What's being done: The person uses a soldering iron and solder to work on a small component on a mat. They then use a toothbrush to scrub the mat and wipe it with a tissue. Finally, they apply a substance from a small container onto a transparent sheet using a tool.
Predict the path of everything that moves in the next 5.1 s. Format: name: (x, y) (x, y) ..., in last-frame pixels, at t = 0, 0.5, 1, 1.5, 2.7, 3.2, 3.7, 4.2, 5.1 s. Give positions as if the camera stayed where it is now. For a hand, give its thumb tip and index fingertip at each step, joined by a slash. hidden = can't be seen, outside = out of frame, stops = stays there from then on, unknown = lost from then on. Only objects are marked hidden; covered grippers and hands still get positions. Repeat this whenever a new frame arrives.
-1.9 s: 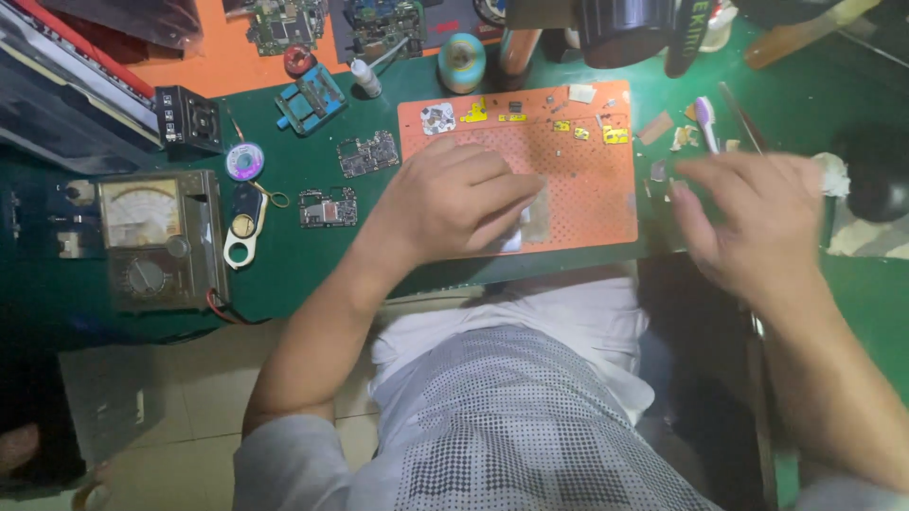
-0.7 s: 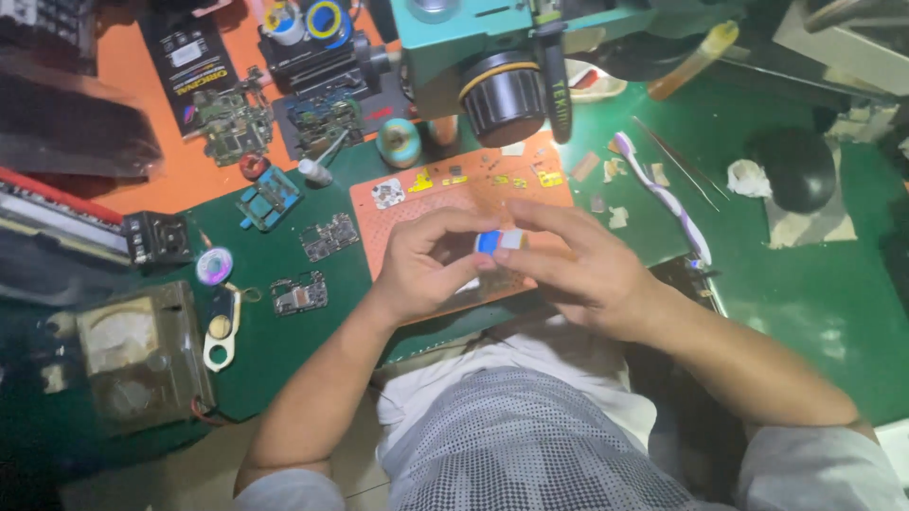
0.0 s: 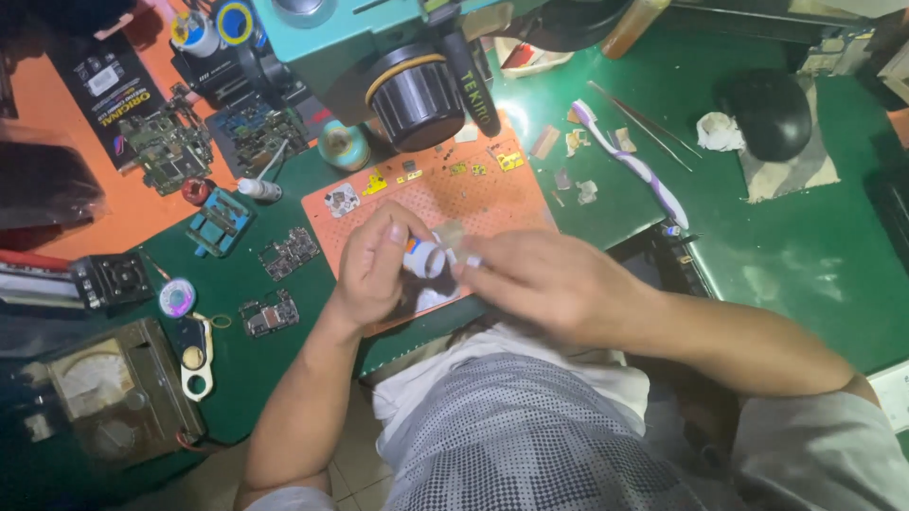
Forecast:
small solder paste jar with blue label: (423, 258) (428, 240) (447, 262) (459, 275) (459, 277) (459, 276) (456, 273) (454, 273) (353, 243)
round jar lid with yellow and blue sticker: (462, 261) (509, 250) stops
metal tweezers: (643, 125) (643, 125) (673, 120) (530, 334) (529, 332) (535, 345) (542, 332) (525, 341) (540, 327)
left hand: (394, 221)/(429, 234) (433, 269)/(415, 216) (459, 276)/(429, 247) (468, 284)/(445, 255) (474, 292)/(446, 264) (475, 292)/(449, 262) (469, 295)/(443, 257) (463, 297)/(437, 259) (353, 261)/(336, 240)
right hand: (492, 282)/(465, 265) (594, 178)/(595, 159) (684, 148)/(691, 133) (515, 333)/(503, 313) (504, 318)/(491, 316) (510, 333)/(501, 330) (531, 330)/(522, 307) (526, 342)/(511, 320) (540, 316)/(546, 311)

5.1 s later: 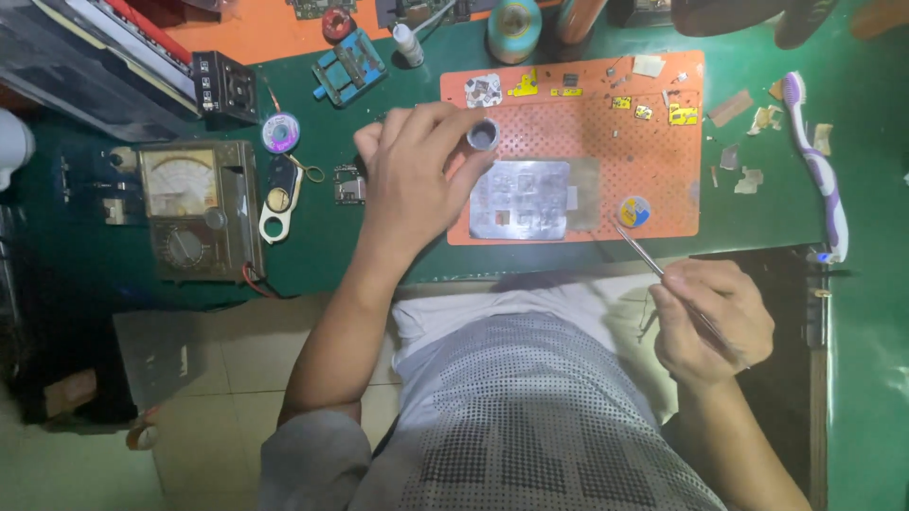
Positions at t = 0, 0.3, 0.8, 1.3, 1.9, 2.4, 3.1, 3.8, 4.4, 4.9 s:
metal tweezers: (677, 291) (650, 281) (607, 240) (589, 238) (591, 234) (609, 230) (624, 230) (628, 232) (801, 247) (790, 270)
left hand: (490, 150)/(482, 120) (503, 175)/(498, 137) (544, 224)/(547, 191) (540, 214)/(538, 185) (545, 218)/(544, 180) (558, 232)/(549, 180) (560, 238)/(549, 178) (560, 238)/(549, 189) (568, 242)/(559, 184) (562, 239)/(552, 197)
right hand: (661, 282)/(674, 279) (632, 274)/(636, 271) (597, 257)/(605, 251) (591, 270)/(593, 247) (593, 255)/(593, 245) (609, 248)/(612, 240) (621, 247)/(624, 238) (625, 248)/(628, 237) (800, 267)/(799, 242) (780, 283)/(796, 250)

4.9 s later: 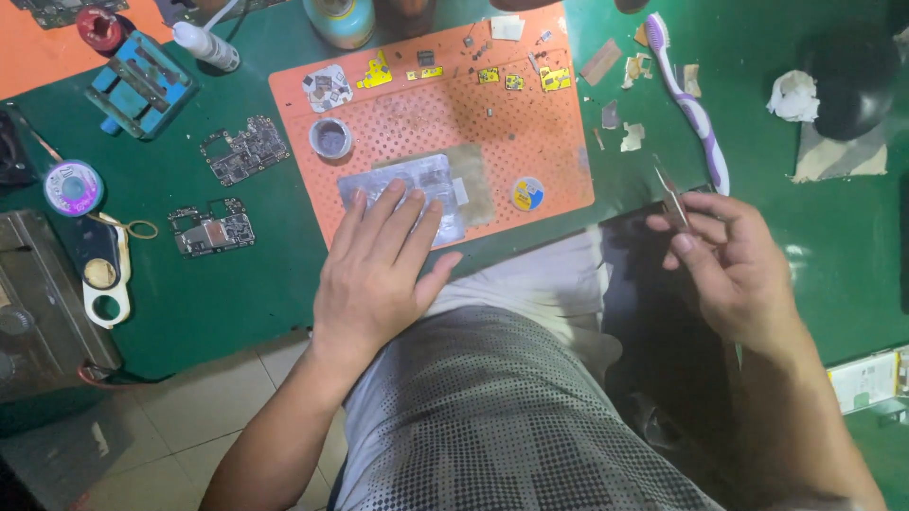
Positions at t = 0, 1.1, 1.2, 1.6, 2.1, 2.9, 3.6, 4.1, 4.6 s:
small solder paste jar with blue label: (331, 139) (331, 139) (331, 139) (331, 139) (331, 139) (331, 139) (330, 139) (446, 251) (474, 260)
round jar lid with yellow and blue sticker: (527, 193) (527, 193) (527, 193) (527, 193) (527, 193) (527, 193) (500, 220) (474, 246) (492, 250)
metal tweezers: (687, 231) (634, 210) (636, 211) (635, 211) (635, 219) (781, 135) (792, 207) stops
left hand: (459, 252)/(436, 209) (452, 243)/(435, 209) (452, 243)/(436, 210) (451, 239)/(435, 209) (450, 243)/(436, 209) (471, 285)/(440, 214) (352, 175)/(310, 148) (467, 294)/(441, 227) (491, 304)/(483, 300)
right hand: (680, 242)/(690, 207) (646, 223)/(640, 198) (645, 222)/(639, 199) (643, 221)/(640, 197) (644, 225)/(637, 207) (766, 157)/(784, 135) (522, 217)/(511, 214) (488, 289)/(475, 256) (509, 284)/(485, 253)

